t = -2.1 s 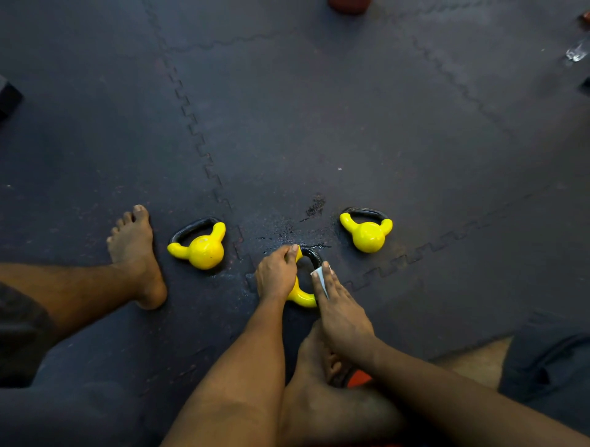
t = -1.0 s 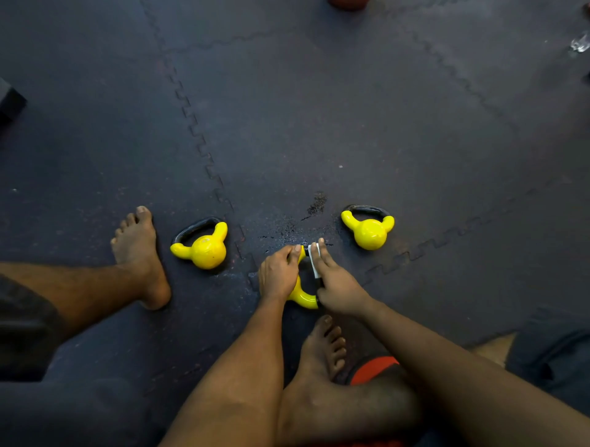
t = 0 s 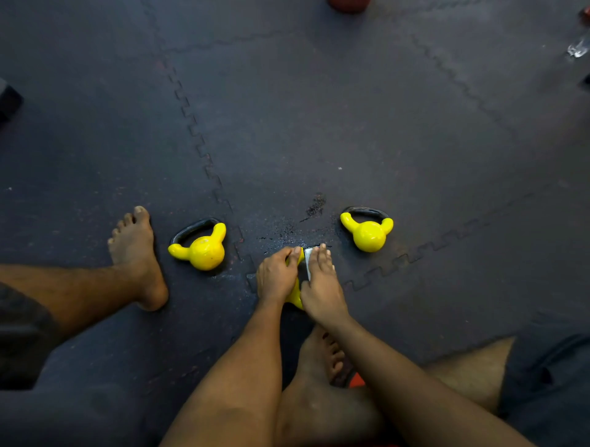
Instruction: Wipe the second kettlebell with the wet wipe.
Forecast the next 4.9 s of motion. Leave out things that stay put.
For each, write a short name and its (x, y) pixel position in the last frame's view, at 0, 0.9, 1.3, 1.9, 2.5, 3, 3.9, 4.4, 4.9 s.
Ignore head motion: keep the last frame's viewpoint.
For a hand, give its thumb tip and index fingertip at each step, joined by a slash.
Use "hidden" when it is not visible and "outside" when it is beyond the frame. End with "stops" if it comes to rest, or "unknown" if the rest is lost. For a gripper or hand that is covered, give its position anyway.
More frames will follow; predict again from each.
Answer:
white wet wipe: (309, 259) (308, 266) (315, 263) (322, 277) (315, 279) (314, 262) (308, 263) (317, 266) (313, 267)
left hand: (296, 247)/(295, 254) (294, 249)/(287, 258) (298, 249)/(289, 258) (299, 249)/(290, 259) (290, 248)/(284, 258) (293, 250)/(286, 259) (293, 249)/(287, 259) (291, 248)/(288, 257) (288, 247)/(283, 255)
right hand: (310, 281)/(316, 249) (314, 250)/(305, 261) (311, 270)/(313, 254) (322, 270)/(322, 262) (320, 266)/(311, 271) (313, 250)/(306, 257) (307, 252)/(307, 246) (319, 270)/(318, 261) (313, 258)/(305, 267)

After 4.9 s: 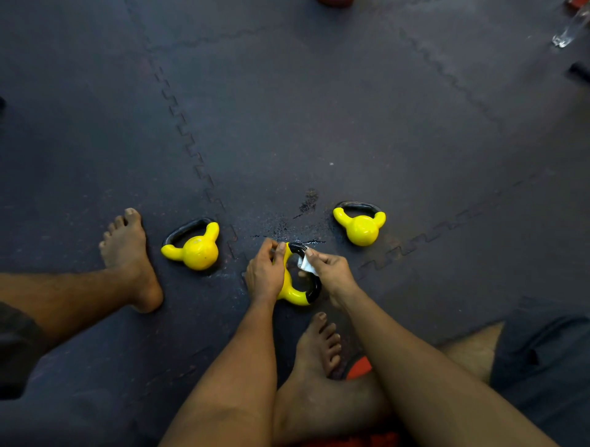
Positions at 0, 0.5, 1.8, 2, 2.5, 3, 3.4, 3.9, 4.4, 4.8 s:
white wet wipe: (307, 263) (312, 268) (309, 285) (311, 280) (312, 288) (313, 277) (297, 269) (304, 249) (297, 271) (297, 245)
right hand: (306, 254)/(299, 263) (306, 271)/(315, 259) (304, 273)/(295, 277) (306, 270)/(305, 279) (314, 274)/(302, 280) (305, 270)/(306, 277) (302, 262)/(295, 256) (301, 270)/(307, 245) (304, 262)/(293, 265) (304, 269)/(299, 242)

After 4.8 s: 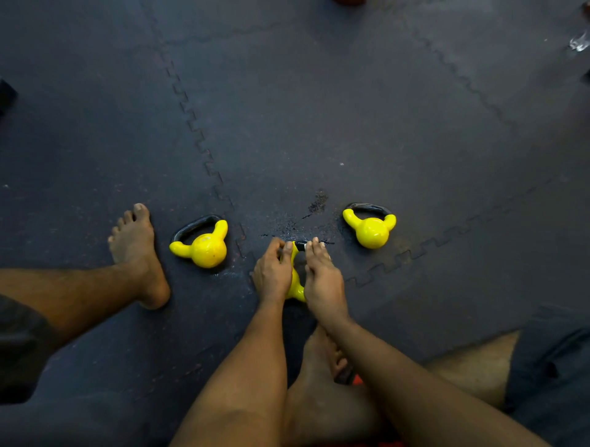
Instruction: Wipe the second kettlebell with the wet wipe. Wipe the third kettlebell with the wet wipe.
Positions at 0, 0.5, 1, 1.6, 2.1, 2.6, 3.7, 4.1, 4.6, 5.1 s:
white wet wipe: (307, 246) (312, 261) (317, 274) (357, 239) (334, 255) (287, 273) (248, 249) (259, 244) (305, 261) (309, 253)
yellow kettlebell with black handle: (294, 274) (295, 274) (297, 274) (333, 269) stops
yellow kettlebell with black handle: (204, 243) (204, 243) (204, 243) (204, 243) (204, 243) (204, 243) (215, 249) (219, 248) (246, 251) (253, 263)
left hand: (288, 242)/(284, 250) (289, 242)/(287, 251) (289, 240)/(286, 251) (321, 251)/(307, 250) (334, 244)/(321, 250) (280, 261)/(276, 263) (188, 235)/(175, 244) (197, 234)/(185, 229) (239, 249)/(230, 231) (242, 261)/(237, 240)
right hand: (314, 271)/(310, 243) (305, 262)/(305, 236) (318, 269)/(315, 267) (361, 243)/(361, 234) (345, 258)/(343, 242) (294, 264)/(293, 262) (251, 247)/(252, 239) (261, 244)/(262, 234) (309, 261)/(306, 250) (318, 259)/(311, 243)

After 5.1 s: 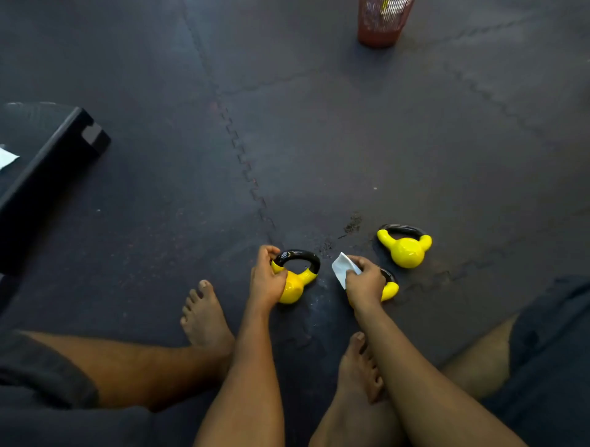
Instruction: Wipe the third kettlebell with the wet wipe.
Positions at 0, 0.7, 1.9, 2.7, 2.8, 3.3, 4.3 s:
white wet wipe: (345, 269) (294, 276) (277, 283) (281, 285) (283, 279) (296, 276) (283, 276)
yellow kettlebell with black handle: (292, 277) (270, 287) (263, 295) (264, 294) (266, 290) (274, 285) (271, 284)
left hand: (283, 274)/(280, 255) (250, 282)/(250, 272) (248, 267)/(243, 282) (249, 265)/(247, 280) (243, 263)/(248, 277) (257, 269)/(260, 275) (255, 267)/(260, 274)
right hand: (353, 274)/(346, 259) (283, 292)/(273, 275) (264, 305)/(262, 289) (265, 299)/(267, 281) (268, 292)/(272, 275) (285, 275)/(292, 272) (284, 285)/(292, 263)

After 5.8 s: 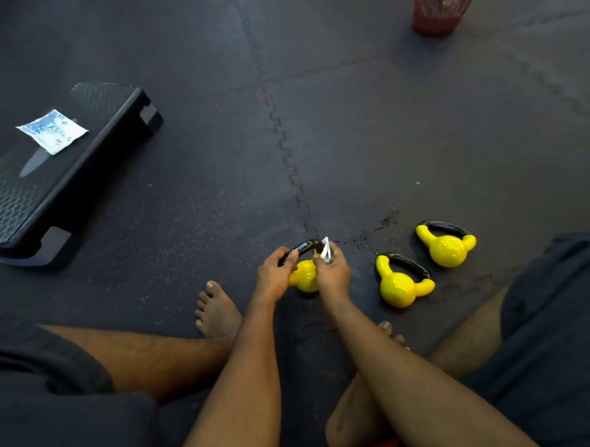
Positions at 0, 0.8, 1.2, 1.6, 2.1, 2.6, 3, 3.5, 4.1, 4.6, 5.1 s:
white wet wipe: (325, 251) (324, 260) (313, 265) (317, 268) (321, 268) (336, 266) (336, 257) (322, 251) (331, 265) (336, 262) (337, 270)
yellow kettlebell with black handle: (305, 268) (302, 271) (294, 276) (297, 275) (300, 276) (312, 273) stops
left hand: (294, 251)/(297, 259) (282, 254)/(287, 263) (269, 259)/(276, 259) (275, 254)/(281, 255) (280, 255)/(287, 256) (295, 250)/(299, 260) (298, 249)/(303, 260) (299, 250)/(302, 262) (299, 254)/(303, 265) (304, 250)/(307, 261) (303, 251)/(306, 262)
right hand: (315, 257)/(325, 244) (306, 268)/(315, 255) (294, 280)/(297, 268) (297, 275)/(305, 262) (301, 283)/(303, 272) (322, 266)/(328, 266) (329, 258)/(334, 252) (328, 254)/(327, 240) (324, 269)/(325, 260) (331, 264)/(331, 257) (327, 270)/(325, 260)

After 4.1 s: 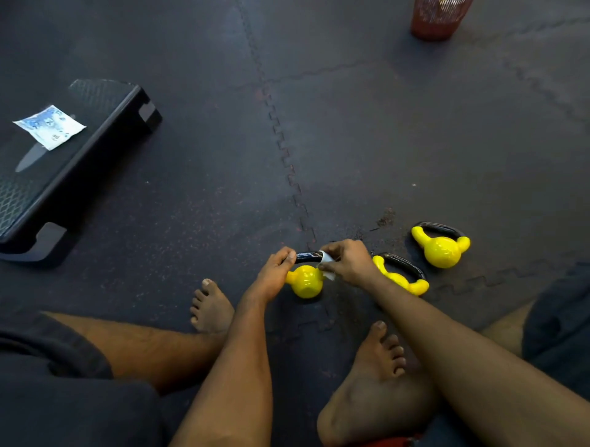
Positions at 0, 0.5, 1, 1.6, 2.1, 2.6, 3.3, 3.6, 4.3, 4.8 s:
white wet wipe: (327, 265) (332, 262) (332, 269) (334, 269) (333, 260) (331, 254) (335, 269) (327, 260) (345, 267) (347, 280)
yellow kettlebell with black handle: (306, 275) (311, 274) (309, 276) (309, 276) (313, 275) (312, 275) (311, 277) (311, 278) (317, 278) (319, 279)
left hand: (295, 253)/(299, 264) (301, 249)/(303, 260) (299, 250)/(302, 261) (299, 252)/(301, 264) (303, 247)/(306, 259) (303, 248)/(305, 260) (302, 252)/(304, 257) (296, 250)/(300, 263) (314, 248)/(314, 259) (313, 250)/(315, 261)
right hand: (320, 268)/(321, 260) (327, 264)/(327, 256) (323, 269)/(321, 259) (324, 272)/(321, 265) (329, 261)/(326, 253) (327, 260)/(332, 252) (328, 272)/(327, 265) (323, 268)/(323, 250) (335, 272)/(344, 255) (342, 265)/(347, 284)

